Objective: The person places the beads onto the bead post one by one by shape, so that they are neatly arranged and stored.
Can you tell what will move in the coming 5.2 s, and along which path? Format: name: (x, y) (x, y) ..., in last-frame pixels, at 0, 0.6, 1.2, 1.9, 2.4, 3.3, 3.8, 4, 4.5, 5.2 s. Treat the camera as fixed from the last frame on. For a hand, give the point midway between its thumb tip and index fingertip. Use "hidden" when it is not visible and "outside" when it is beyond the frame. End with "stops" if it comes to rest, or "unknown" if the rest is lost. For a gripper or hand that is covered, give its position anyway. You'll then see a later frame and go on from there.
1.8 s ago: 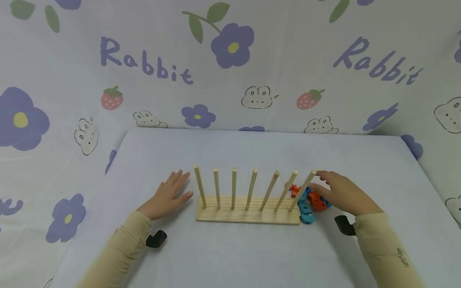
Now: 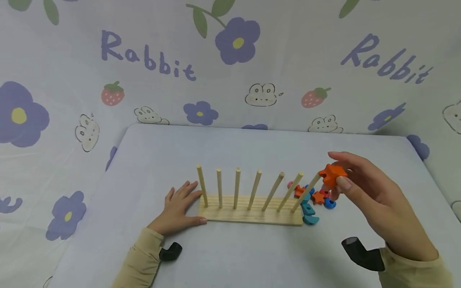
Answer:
orange star bead: (333, 175) (253, 164) (198, 159) (196, 166) (197, 177) hidden hidden hidden (206, 205) (206, 205)
right hand: (327, 166) (253, 160) (206, 160) (204, 170) (206, 180) (209, 199) (209, 204) (209, 203) (214, 210) (329, 186)

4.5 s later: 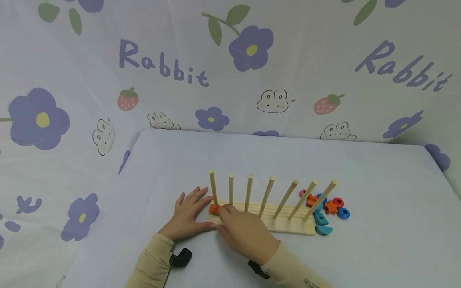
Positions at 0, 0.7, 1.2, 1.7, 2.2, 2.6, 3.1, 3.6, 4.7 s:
orange star bead: (331, 207) (331, 207) (331, 207) (332, 204) (332, 199) (336, 185) (354, 163) (334, 152) (225, 165)
right hand: (225, 215) (345, 193) (333, 199) (326, 202) (325, 197) (329, 182) (347, 163) (327, 154) (230, 166)

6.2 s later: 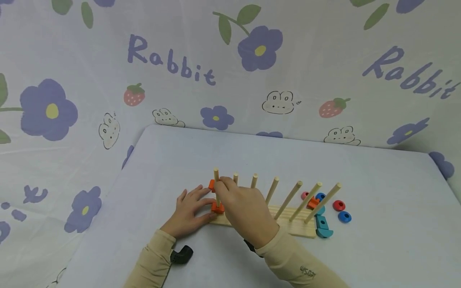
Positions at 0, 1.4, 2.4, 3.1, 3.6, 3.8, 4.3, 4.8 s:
orange star bead: (213, 186) (214, 205) stops
orange star bead: (313, 204) (313, 204) (313, 204) (313, 204) (313, 202) (313, 202) (317, 187) (327, 159)
right hand: (227, 187) (223, 203) (366, 190) (316, 196) (312, 194) (308, 195) (310, 185) (328, 155)

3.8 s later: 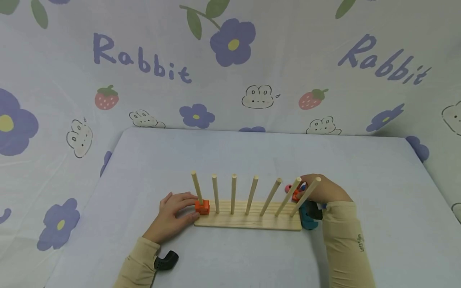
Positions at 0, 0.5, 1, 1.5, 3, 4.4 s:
orange star bead: (297, 195) (300, 181) (307, 152) (323, 141) (193, 173) (198, 188)
right hand: (292, 189) (293, 179) (308, 149) (323, 137) (197, 175) (205, 187)

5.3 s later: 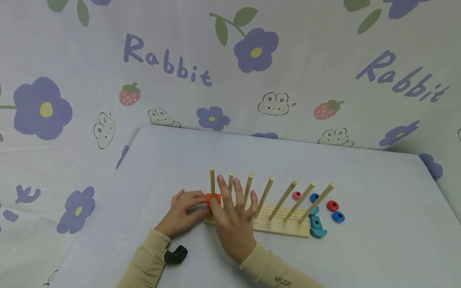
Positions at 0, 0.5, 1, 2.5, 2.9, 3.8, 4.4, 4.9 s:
teal half-round bead: (314, 210) (314, 210) (314, 210) hidden (343, 187) (327, 152) (238, 172) (233, 174)
right hand: (220, 197) (237, 226) unknown

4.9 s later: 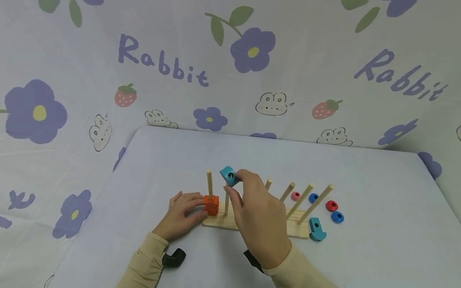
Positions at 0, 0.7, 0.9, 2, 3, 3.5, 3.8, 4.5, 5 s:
teal half-round bead: (229, 176) (228, 177) (227, 182) (224, 207) (224, 212) stops
right hand: (236, 179) (231, 181) (232, 188) (236, 205) (236, 208) (269, 224) (308, 237) (313, 233) (312, 233)

